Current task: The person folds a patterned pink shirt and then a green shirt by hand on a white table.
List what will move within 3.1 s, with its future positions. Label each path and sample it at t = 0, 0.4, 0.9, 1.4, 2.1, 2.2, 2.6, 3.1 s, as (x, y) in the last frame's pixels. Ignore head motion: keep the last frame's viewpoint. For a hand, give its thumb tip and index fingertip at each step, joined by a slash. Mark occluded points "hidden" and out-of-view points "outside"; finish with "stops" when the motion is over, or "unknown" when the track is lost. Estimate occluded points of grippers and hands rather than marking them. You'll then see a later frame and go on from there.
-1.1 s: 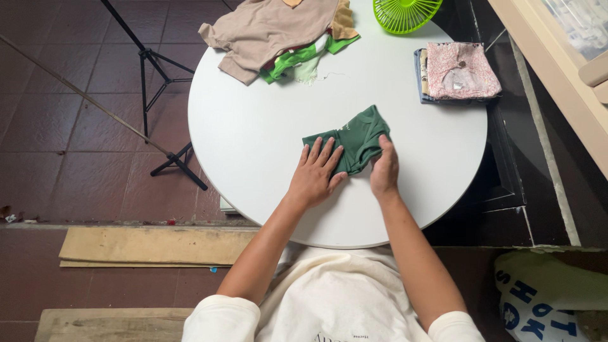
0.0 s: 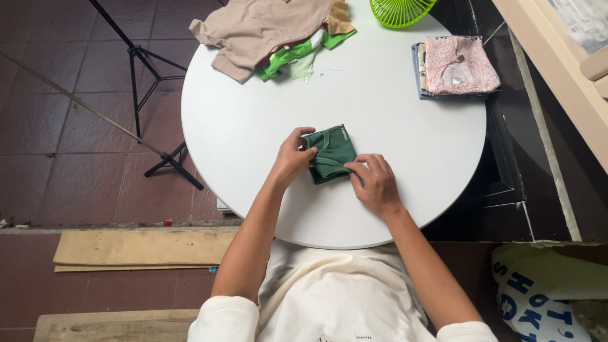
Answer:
dark green shirt: (331, 153) (335, 151) (343, 153) (357, 162) (347, 156) (349, 125) (331, 127) (326, 129)
left hand: (316, 148)/(314, 131) (338, 162)/(335, 138) (351, 168)/(351, 143) (357, 180)/(349, 139) (340, 145)/(339, 127) (338, 126)/(338, 107) (332, 149)/(333, 136) (352, 151)/(346, 122)
right hand: (354, 174)/(349, 166) (351, 178)/(342, 167) (361, 181)/(350, 168) (361, 171)/(372, 139) (375, 157)/(391, 130) (375, 157)/(391, 130) (358, 172)/(366, 142) (355, 177)/(358, 151)

